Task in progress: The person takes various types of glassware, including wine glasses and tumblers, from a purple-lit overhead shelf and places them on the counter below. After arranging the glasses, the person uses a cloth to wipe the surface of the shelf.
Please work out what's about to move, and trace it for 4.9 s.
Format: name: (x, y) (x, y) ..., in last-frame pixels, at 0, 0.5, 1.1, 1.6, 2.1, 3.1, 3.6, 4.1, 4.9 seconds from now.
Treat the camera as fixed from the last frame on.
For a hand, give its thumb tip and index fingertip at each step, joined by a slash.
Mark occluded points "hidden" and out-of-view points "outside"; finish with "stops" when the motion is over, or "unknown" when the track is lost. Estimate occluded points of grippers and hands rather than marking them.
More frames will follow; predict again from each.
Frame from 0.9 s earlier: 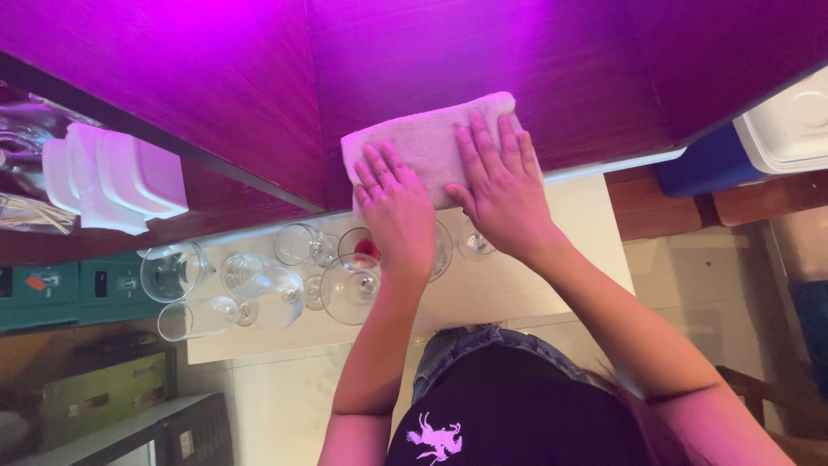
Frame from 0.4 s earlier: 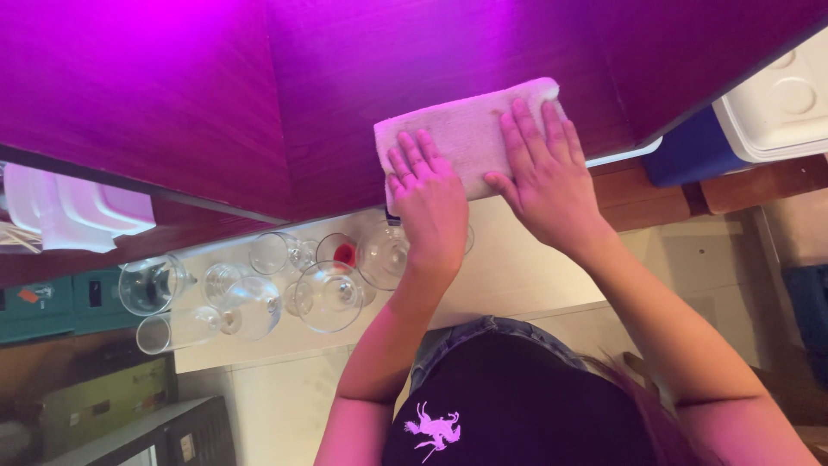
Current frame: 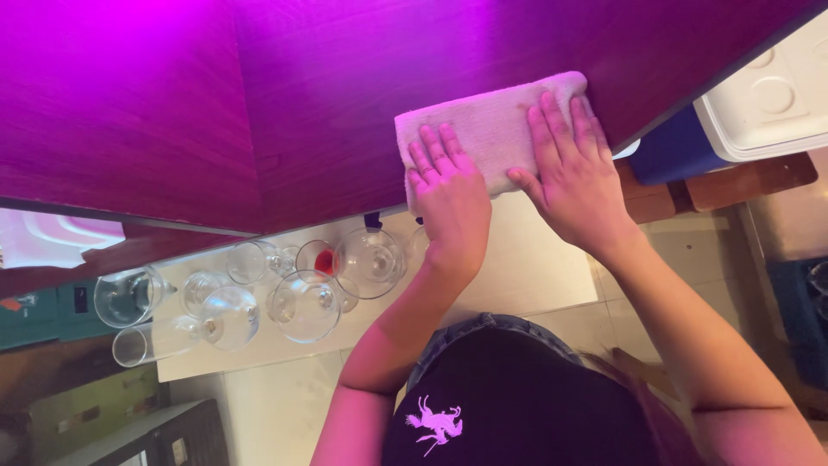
white cleaning cloth: (495, 138) (497, 150) (513, 147) (573, 225) (565, 278) (530, 260) (541, 309) (629, 290) (633, 253)
left hand: (459, 166)/(438, 125) (407, 164)/(378, 144) (448, 160)/(421, 161) (495, 222)/(489, 192) (548, 306)/(523, 239) (514, 267)/(501, 258) (563, 325)/(563, 300) (648, 341)/(651, 307) (678, 304)/(664, 268)
right hand: (510, 173)/(537, 108) (527, 194)/(555, 130) (580, 173)/(577, 166) (651, 241)/(657, 218) (603, 278)/(607, 269) (530, 294)/(535, 279) (591, 318)/(544, 289) (688, 296)/(626, 261) (685, 238)/(610, 234)

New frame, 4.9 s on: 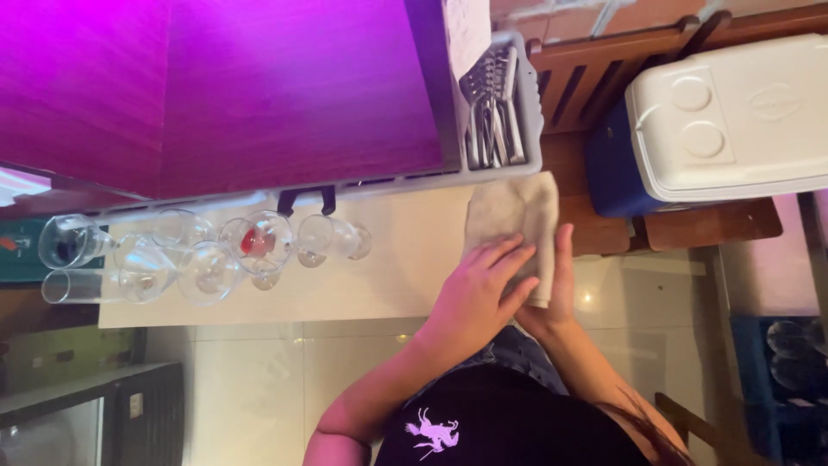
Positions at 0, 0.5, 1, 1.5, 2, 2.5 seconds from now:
white cleaning cloth: (514, 233) (531, 201) (514, 201) (546, 224) (536, 229) (532, 254)
left hand: (533, 281)/(529, 245) (541, 305)/(551, 237) (523, 292)/(538, 259) (477, 224)/(459, 191) (490, 244)/(498, 234) (496, 263)/(499, 218)
right hand: (571, 227)/(509, 218) (604, 198)/(534, 180) (588, 193)/(518, 178) (627, 216)/(558, 178) (599, 232)/(552, 206) (591, 251)/(550, 221)

